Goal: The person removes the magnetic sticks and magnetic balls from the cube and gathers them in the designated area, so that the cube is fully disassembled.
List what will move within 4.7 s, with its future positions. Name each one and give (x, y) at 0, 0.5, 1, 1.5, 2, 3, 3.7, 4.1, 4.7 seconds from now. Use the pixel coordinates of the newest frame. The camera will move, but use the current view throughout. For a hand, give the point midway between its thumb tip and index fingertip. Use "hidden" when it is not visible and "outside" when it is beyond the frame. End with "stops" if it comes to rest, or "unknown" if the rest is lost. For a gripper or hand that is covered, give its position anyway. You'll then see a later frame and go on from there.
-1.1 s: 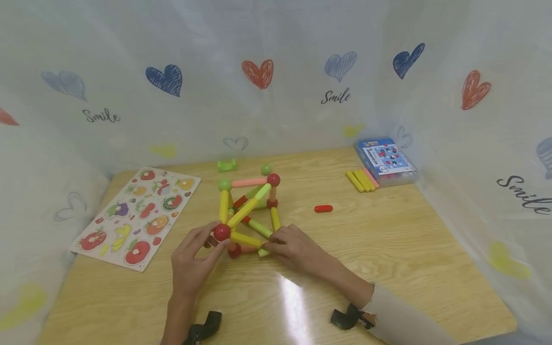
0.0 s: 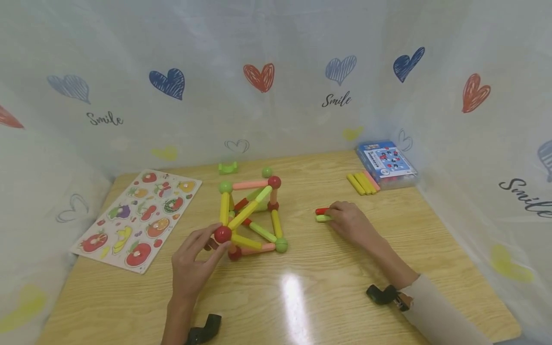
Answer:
long yellow magnetic stick: (247, 241) (247, 241) (247, 241) (245, 242) (269, 232) (345, 185) stops
right hand: (325, 220) (325, 219) (279, 242) (252, 251) (281, 238) (349, 189) (341, 191) (299, 196) (266, 184)

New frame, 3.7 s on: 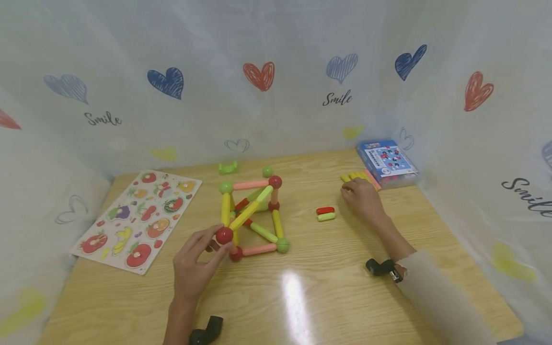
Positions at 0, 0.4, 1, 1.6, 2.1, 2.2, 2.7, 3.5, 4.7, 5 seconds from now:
red magnetic ball: (275, 182) (275, 182) (273, 181) (277, 181) (283, 177) (289, 174) (328, 181) hidden (352, 213) (344, 217)
short light green magnetic stick: (264, 195) (264, 195) (264, 195) (267, 196) (272, 192) (278, 190) (321, 202) hidden (331, 218) (326, 222)
long light green magnetic stick: (254, 196) (254, 196) (254, 196) (264, 187) (272, 181) (275, 180) (303, 179) (344, 185) stops
right hand: (342, 190) (300, 196) (267, 184) (269, 184) (275, 179) (281, 174) (310, 179) (349, 192) (334, 219) (328, 225)

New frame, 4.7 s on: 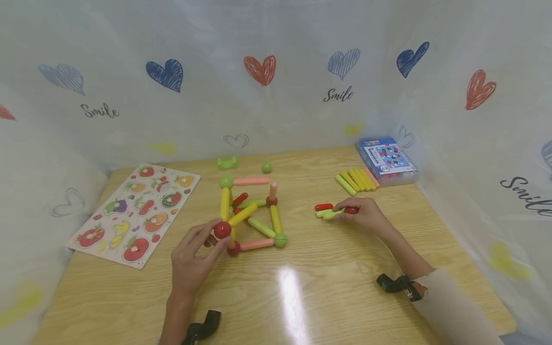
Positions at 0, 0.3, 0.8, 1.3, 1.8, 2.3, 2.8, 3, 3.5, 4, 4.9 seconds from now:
red magnetic ball: (351, 210) (343, 215) (346, 204) (311, 175) (284, 163) (277, 164) stops
right hand: (333, 215) (327, 221) (339, 206) (306, 177) (281, 165) (276, 164) (277, 164) (277, 165) (278, 164) (282, 163) (279, 199)

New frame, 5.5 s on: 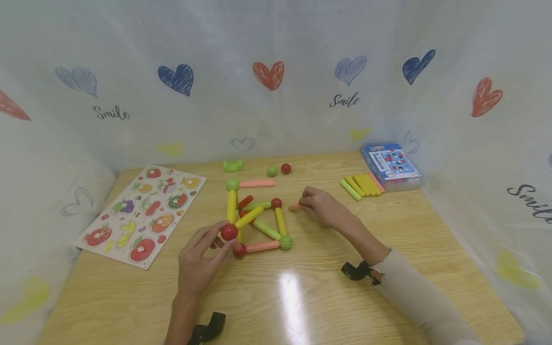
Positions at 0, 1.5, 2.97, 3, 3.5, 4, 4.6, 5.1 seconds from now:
long pink magnetic stick: (298, 207) (346, 189) stops
long yellow magnetic stick: (249, 217) (249, 217) (262, 241) (262, 243) (288, 213) (323, 190) (339, 186) (339, 184)
right hand: (297, 208) (298, 210) (268, 238) (268, 240) (291, 216) (326, 193) (341, 195) (329, 196)

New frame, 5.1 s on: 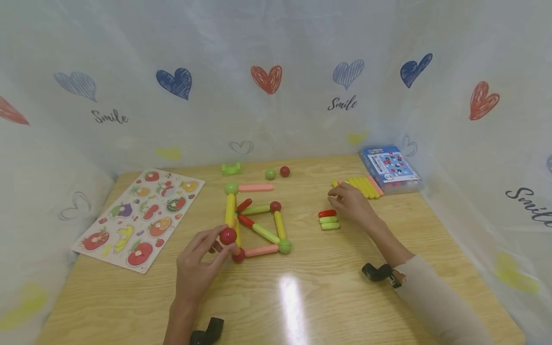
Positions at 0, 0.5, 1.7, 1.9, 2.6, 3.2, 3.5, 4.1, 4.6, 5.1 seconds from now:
long pink magnetic stick: (255, 187) (255, 187) (282, 193) (295, 192) (328, 192) stops
right hand: (328, 199) (297, 193) (282, 196) (295, 196) (328, 197) (334, 203) (316, 205) (267, 205) (243, 205) (252, 211)

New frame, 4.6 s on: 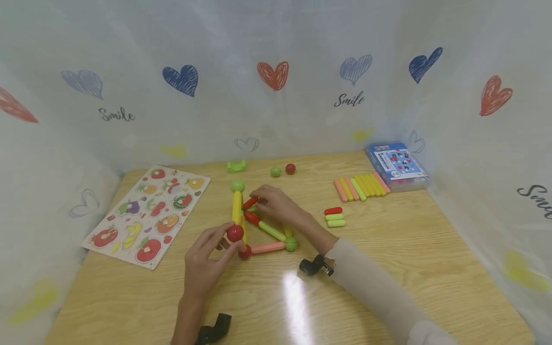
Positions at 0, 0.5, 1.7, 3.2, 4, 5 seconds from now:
short red magnetic stick: (250, 202) (259, 208) (337, 230) (338, 230) hidden hidden
right hand: (249, 202) (259, 209) (340, 233) (251, 194) (241, 191) (238, 191)

